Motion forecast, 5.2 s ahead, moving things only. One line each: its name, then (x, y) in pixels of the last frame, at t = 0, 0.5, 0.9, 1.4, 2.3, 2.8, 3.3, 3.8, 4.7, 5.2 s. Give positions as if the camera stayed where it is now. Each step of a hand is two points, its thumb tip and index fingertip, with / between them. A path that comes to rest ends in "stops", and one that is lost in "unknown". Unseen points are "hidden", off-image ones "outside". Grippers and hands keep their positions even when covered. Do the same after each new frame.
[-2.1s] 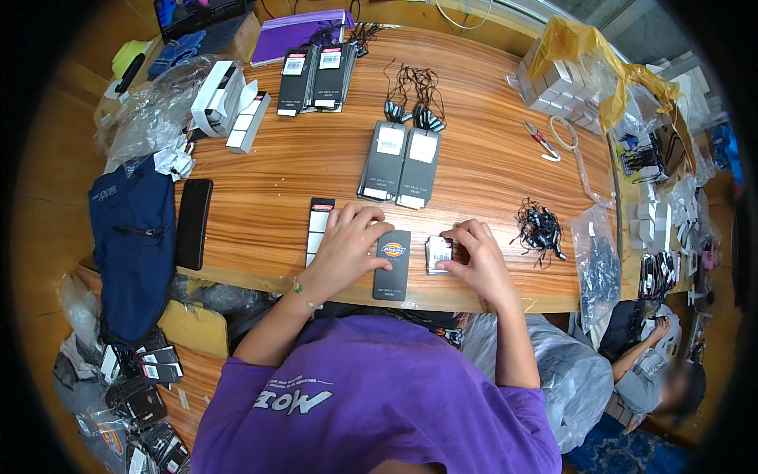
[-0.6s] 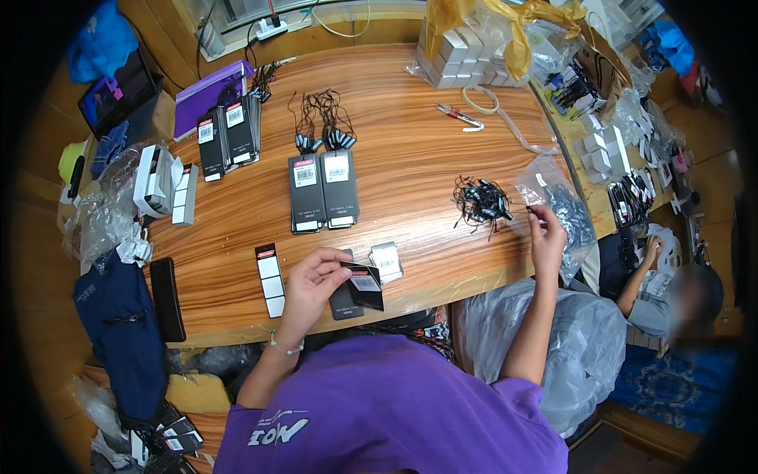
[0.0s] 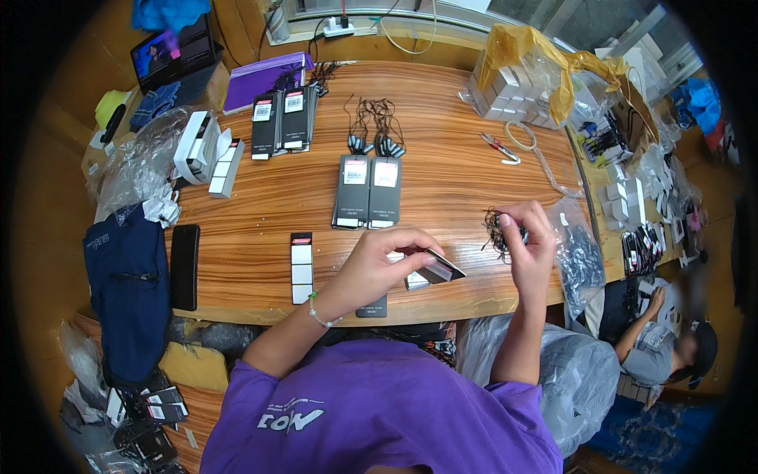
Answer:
dark gray Dickies hang tag: (442, 268) (445, 264) (434, 257) (420, 273) (386, 235) (385, 234) (396, 228) (386, 224) (380, 231) (375, 243)
small white barcode tag: (438, 271) (444, 266) (431, 260) (419, 275) (387, 233) hidden hidden hidden hidden (373, 243)
black string tag fastener: (506, 222) (440, 213) (438, 224) (448, 222) hidden hidden hidden hidden (381, 272) (383, 262)
left hand: (428, 261)/(438, 255) (438, 259)/(442, 251) (425, 255)/(430, 245) (420, 266)/(423, 257) (381, 229)/(379, 218) (385, 235)/(381, 228) (388, 247)/(385, 236) (382, 240)/(378, 234) (369, 240)/(368, 228) (366, 244)/(365, 233)
right hand: (502, 218)/(501, 212) (445, 224)/(440, 224) (446, 221)/(439, 222) (491, 189)/(477, 188) (400, 236)/(406, 240) (397, 236)/(406, 238) (403, 233)/(402, 252) (391, 232)/(391, 250) (381, 243)/(388, 249) (382, 236)/(392, 232)

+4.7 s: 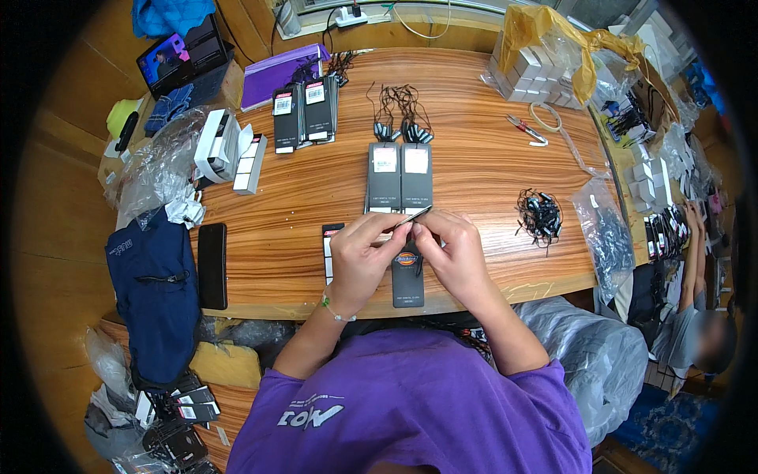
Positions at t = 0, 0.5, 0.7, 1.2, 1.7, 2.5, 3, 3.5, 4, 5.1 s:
dark gray Dickies hang tag: (416, 219) (411, 232) (412, 244) (417, 253) (421, 263) (423, 241) (387, 260) (401, 247) (388, 257) (395, 279)
small white barcode tag: hidden (409, 232) (410, 239) (418, 252) (426, 265) (442, 245) (371, 263) hidden hidden hidden
black string tag fastener: (418, 261) (420, 250) (421, 246) (423, 234) (451, 226) (451, 222) (382, 233) (386, 221) (389, 219) (414, 219)
narrow black tag with white panels: (332, 252) (332, 252) (332, 252) (332, 252) (332, 252) (334, 261) (348, 248) (362, 247) hidden hidden
left hand: (405, 228)/(403, 216) (402, 233)/(400, 221) (403, 236)/(403, 224) (410, 243)/(410, 232) (412, 259)/(414, 248) (339, 260)/(326, 222) (346, 236)/(340, 223) (374, 232)/(370, 221) (383, 241)/(379, 227) (378, 240)/(379, 233)
right hand: (417, 231)/(424, 237) (419, 224)/(428, 219) (417, 230)/(425, 223) (428, 229)/(421, 230) (506, 172)/(496, 172) (461, 225)/(467, 191) (390, 239)/(388, 217) (395, 231)/(394, 210) (395, 225)/(399, 205) (474, 165)/(463, 167)

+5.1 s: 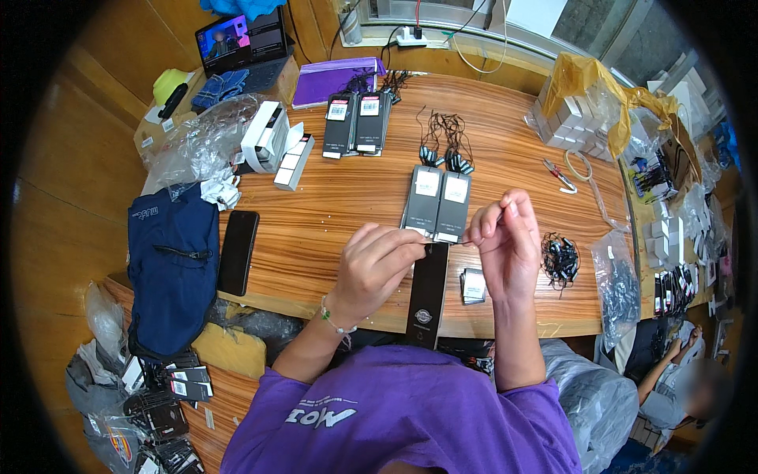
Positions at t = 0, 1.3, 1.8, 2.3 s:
dark gray Dickies hang tag: (426, 296) (434, 257) (423, 258) (423, 263)
black string tag fastener: (454, 244) (456, 257) (448, 239) (433, 244)
left hand: (415, 258)/(418, 251) (428, 264)/(423, 250) (418, 250)/(416, 235) (418, 249)/(422, 233)
right hand: (515, 204)/(505, 204) (514, 210)/(503, 209) (458, 241)/(464, 226) (439, 254)/(449, 237)

